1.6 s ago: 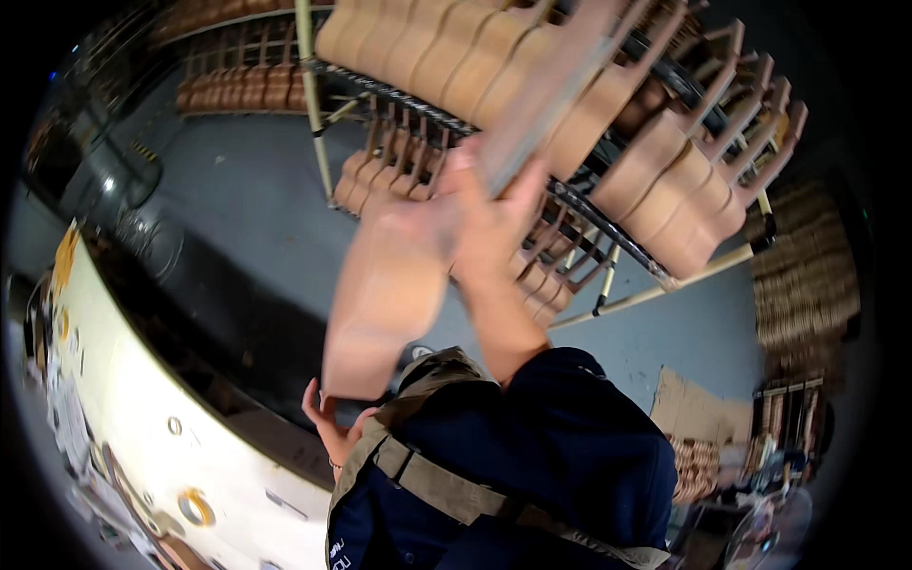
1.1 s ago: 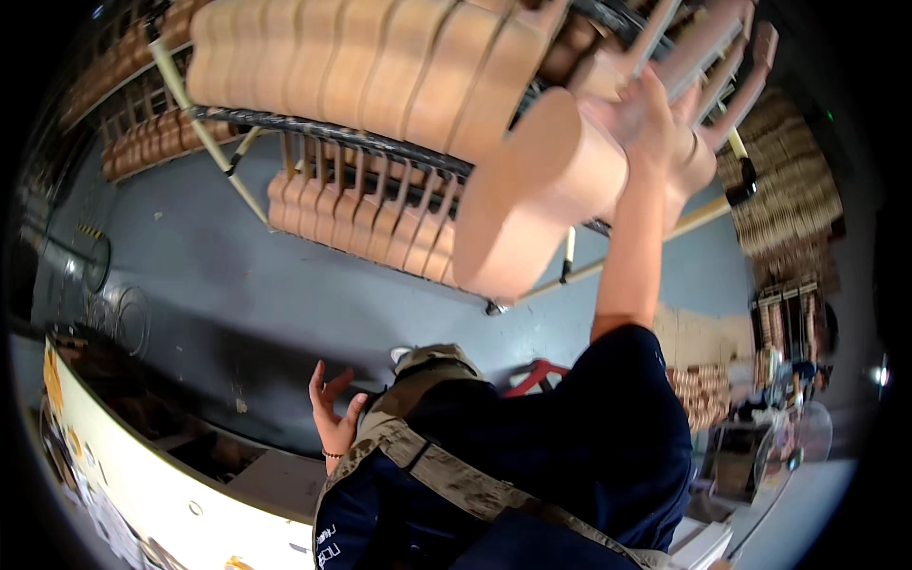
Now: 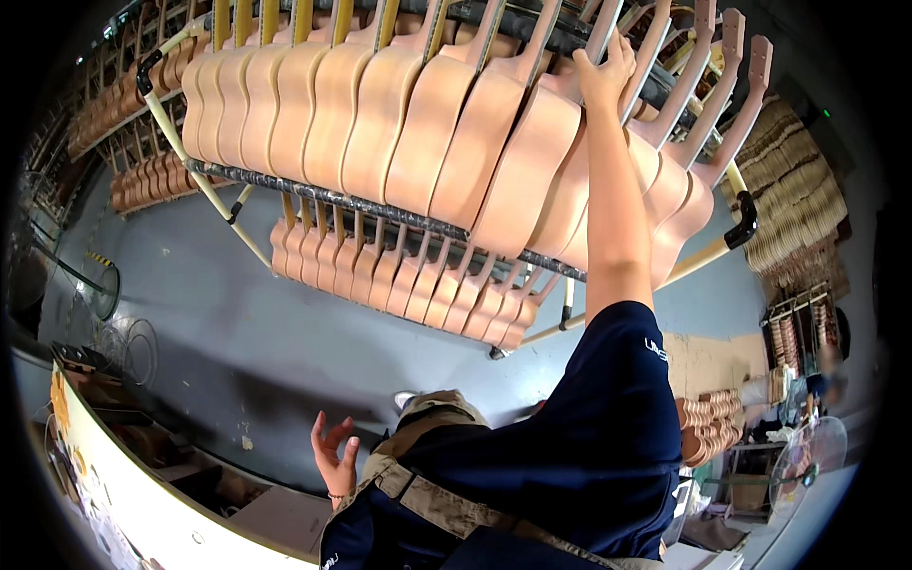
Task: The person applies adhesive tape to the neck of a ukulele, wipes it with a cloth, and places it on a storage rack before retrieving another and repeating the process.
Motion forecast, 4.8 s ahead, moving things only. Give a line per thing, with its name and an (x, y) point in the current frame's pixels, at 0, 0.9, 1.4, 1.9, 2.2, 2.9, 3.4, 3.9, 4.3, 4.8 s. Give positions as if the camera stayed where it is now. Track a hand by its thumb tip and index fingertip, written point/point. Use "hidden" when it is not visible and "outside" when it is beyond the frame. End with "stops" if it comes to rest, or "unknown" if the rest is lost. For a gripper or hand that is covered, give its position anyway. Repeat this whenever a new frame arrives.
left hand: (358, 438)/(322, 413) (332, 513)/(302, 501) outside outside outside outside (399, 536)/(399, 507) (392, 546)/(392, 516) outside outside
right hand: (578, 51)/(612, 24) (311, 416)/(297, 404) outside outside outside outside outside outside outside outside

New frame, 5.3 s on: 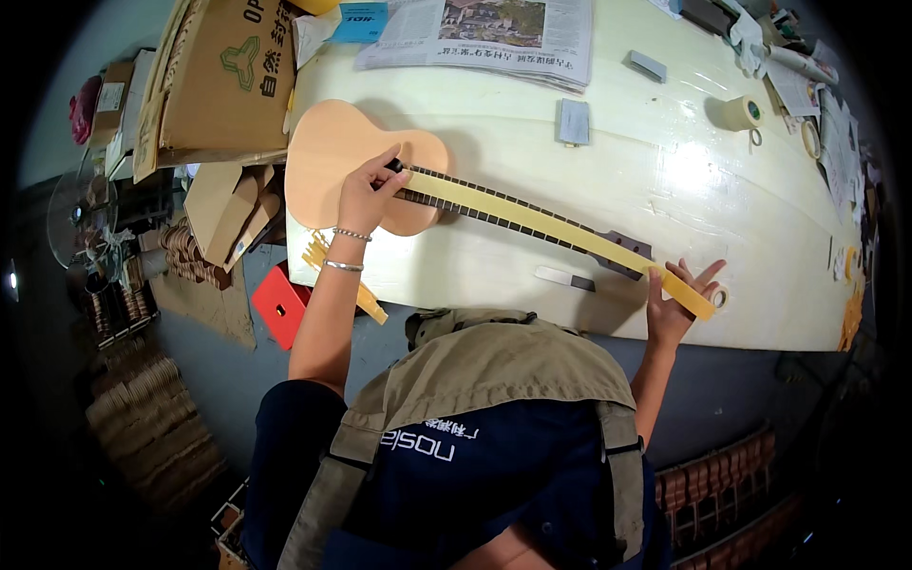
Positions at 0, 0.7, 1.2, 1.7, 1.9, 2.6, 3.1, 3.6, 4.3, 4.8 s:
wide yellow tape roll: (687, 294) (683, 288) (677, 285) (674, 281) (665, 279) (671, 269) (679, 297) (674, 284) (662, 263) (660, 259)
flat blade with white handle: (566, 278) (566, 278) (566, 278) (566, 278) (566, 278) (571, 232) (559, 254) (547, 275) stops
left hand: (405, 172)/(397, 169) (406, 176)/(374, 157) (434, 211)/(413, 165) (561, 283)/(579, 240) (564, 291)/(580, 274) (577, 236)/(575, 199) (562, 279)/(567, 237) (449, 219)/(439, 221) (410, 180)/(403, 173) (441, 222)/(404, 168)
right hand: (655, 271)/(712, 257) (665, 268)/(715, 265) (657, 268)/(707, 267) (648, 255)/(684, 253) (639, 244)/(671, 237) (639, 237)/(656, 224) (646, 276)/(691, 255) (704, 295)/(700, 257) (634, 245)/(696, 233) (629, 235)/(695, 235)

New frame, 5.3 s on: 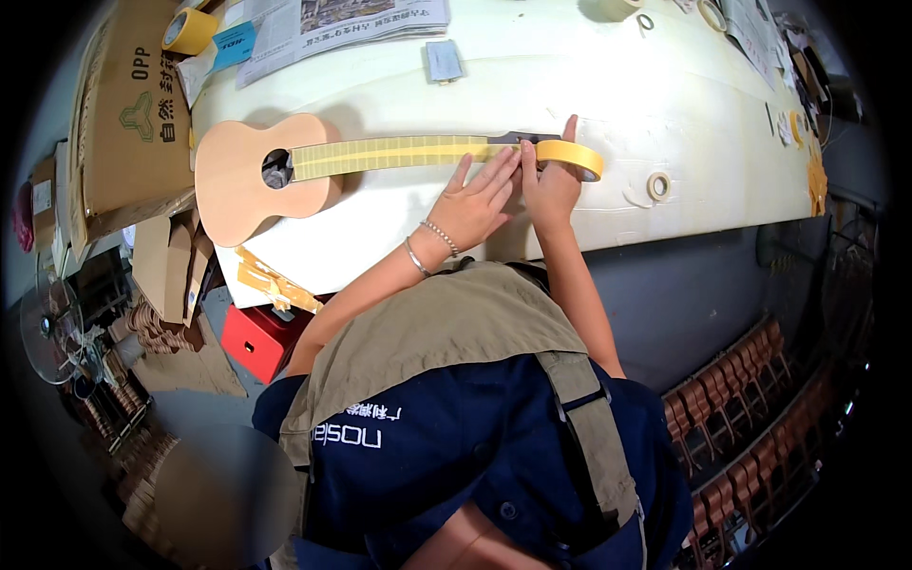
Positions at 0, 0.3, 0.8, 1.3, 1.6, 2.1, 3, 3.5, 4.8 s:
light wooden ukulele: (323, 161) (323, 161) (323, 161) (323, 161) (323, 161) (323, 161) (261, 151) (461, 143) (480, 179)
wide yellow tape roll: (569, 158) (569, 164) (571, 161) (572, 161) (514, 154) (578, 82) stops
narrow white tape roll: (658, 187) (658, 187) (658, 187) (658, 187) (658, 187) (658, 187) (630, 156) (617, 272) (708, 245)
flat blade with white handle: (465, 217) (465, 218) (469, 172) (477, 168) (474, 147) (449, 214) stops
left hand: (496, 215)/(498, 174) (445, 226)/(444, 218) (469, 186)/(459, 164) (480, 170)/(466, 139) (470, 182)/(471, 150) (451, 166)/(450, 114) (194, 126)/(201, 102) (344, 172)/(358, 166) (311, 210)/(315, 210)
right hand: (524, 147)/(576, 123) (528, 150)/(563, 123) (523, 152)/(548, 123) (519, 153)/(536, 126) (493, 178)/(484, 152) (516, 141)/(508, 115) (624, 161)/(627, 164) (592, 269)/(599, 251) (690, 234)/(727, 228)

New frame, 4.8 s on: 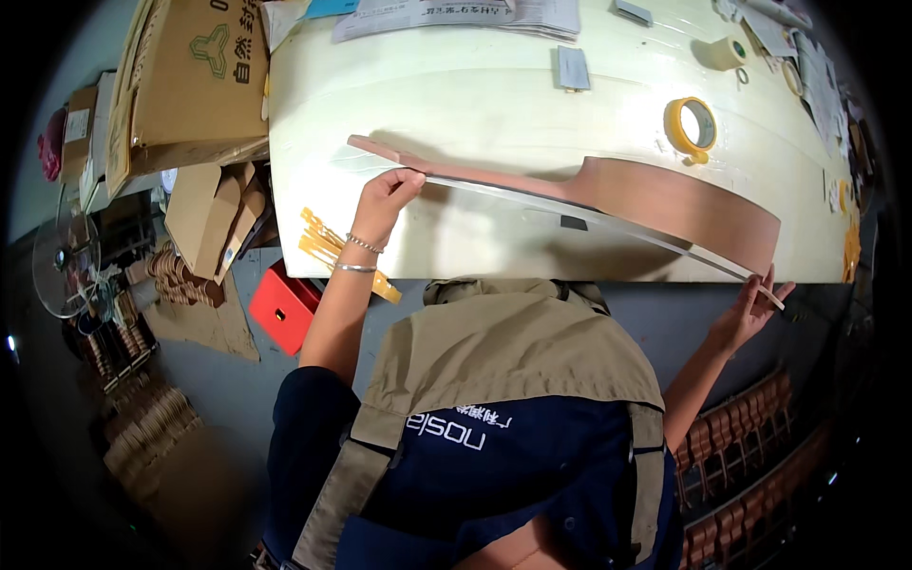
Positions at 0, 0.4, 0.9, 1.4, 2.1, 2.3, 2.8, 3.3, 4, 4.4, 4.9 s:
light wooden ukulele: (598, 192) (598, 192) (598, 192) (598, 192) (598, 192) (598, 192) (671, 191) (748, 43) (444, 15) (475, 13) (529, 0)
narrow white tape roll: (770, 296) (767, 293) (762, 292) (757, 287) (754, 283) (750, 278) (724, 258) (865, 343) (850, 293) (870, 351) hidden
left hand: (415, 181)/(417, 181) (421, 181)/(423, 183) (418, 189)/(424, 176) (430, 202)/(450, 176) (546, 216)/(567, 200) (555, 212)/(567, 210) (670, 231)/(711, 161) unknown
right hand: (758, 284)/(784, 284) (753, 279)/(784, 281) (744, 278)/(777, 283) (739, 270)/(772, 274) (736, 262)/(772, 273) (728, 257)/(762, 265) (698, 233)/(733, 251) unknown

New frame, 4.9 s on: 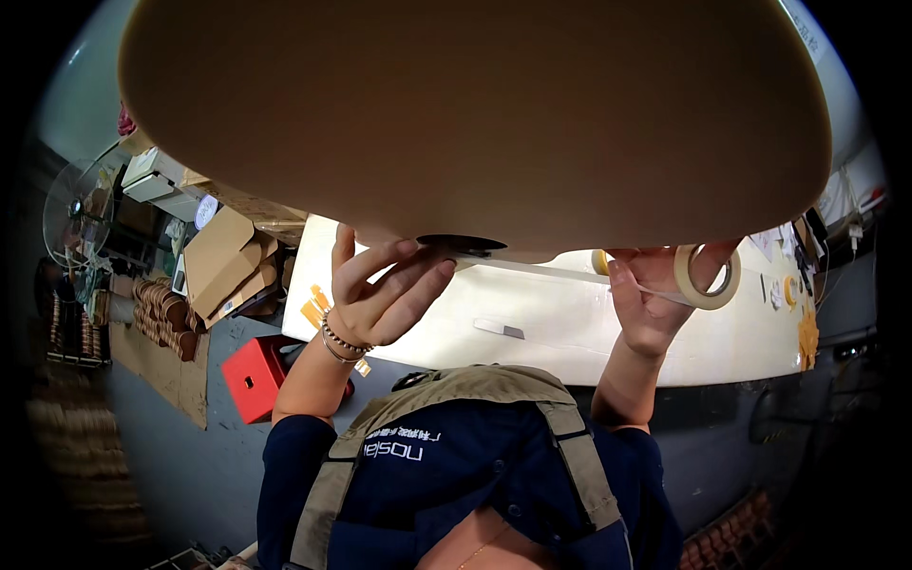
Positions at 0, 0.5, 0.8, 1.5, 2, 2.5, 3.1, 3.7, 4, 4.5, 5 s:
light wooden ukulele: (470, 164) (468, 165) (468, 170) (464, 167) (313, 161) (468, 287) (472, 284) (474, 284) (479, 288) (487, 288) (487, 288)
narrow white tape roll: (707, 274) (699, 273) (705, 274) (702, 257) (424, 230) (528, 319) (549, 324) (620, 347) (641, 350) stops
left hand: (442, 264)/(451, 260) (444, 263)/(453, 254) (444, 262)/(456, 256) (458, 274)/(474, 260) (340, 221)/(339, 209) (441, 328)/(433, 304) (437, 319)/(436, 301) (422, 305)/(436, 302) (421, 307)/(431, 304) (450, 325)/(477, 307) (471, 338)/(497, 310)
right hand: (615, 267)/(740, 214) (612, 280)/(707, 210) (618, 274)/(732, 221) (613, 248)/(707, 185) (378, 249)/(393, 214) (514, 326)/(513, 302) (526, 319)/(557, 294) (603, 339)/(635, 323) (626, 343)/(650, 329) stops

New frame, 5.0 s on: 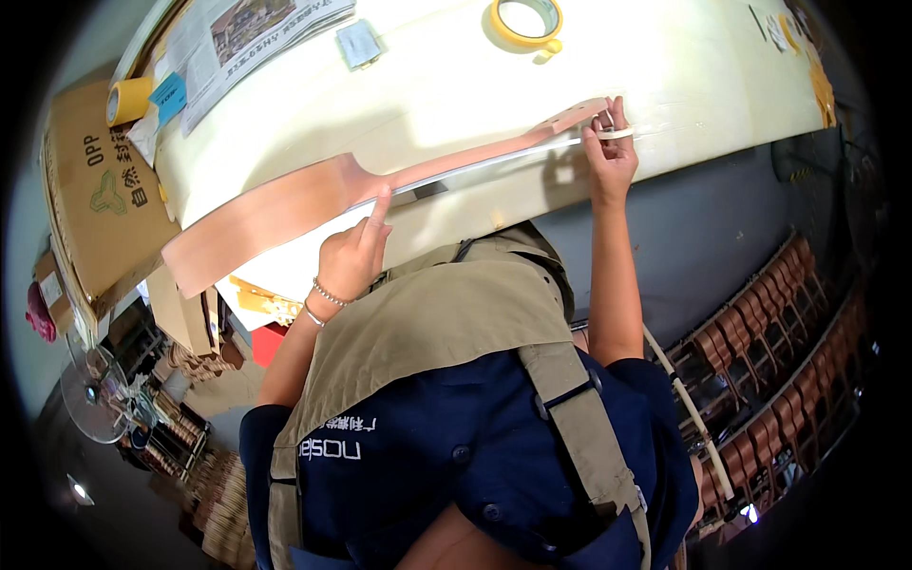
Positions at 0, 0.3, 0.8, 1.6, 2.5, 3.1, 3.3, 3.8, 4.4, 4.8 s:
light wooden ukulele: (342, 188) (342, 188) (348, 182) (315, 196) (321, 185) (312, 197) (322, 165) (505, 308) (494, 477) (460, 480)
narrow white tape roll: (614, 134) (613, 133) (608, 130) hidden (642, 119) stops
left hand: (383, 230)/(384, 188) (449, 208)/(483, 159) (519, 153)/(519, 147) (414, 179)/(409, 153) (325, 199)/(313, 175) (363, 159)/(356, 129) (216, 214)/(170, 215) (312, 229)/(321, 186) (459, 364)/(513, 346) (430, 398)/(444, 369)
right hand: (586, 130)/(616, 99) (583, 130)/(614, 99) (575, 124)/(608, 95) (588, 130)/(613, 85) (513, 155)/(494, 123) (496, 174)/(510, 141) (386, 201)/(372, 210) (577, 468)/(657, 413) (482, 569)/(496, 569) outside/(549, 569)

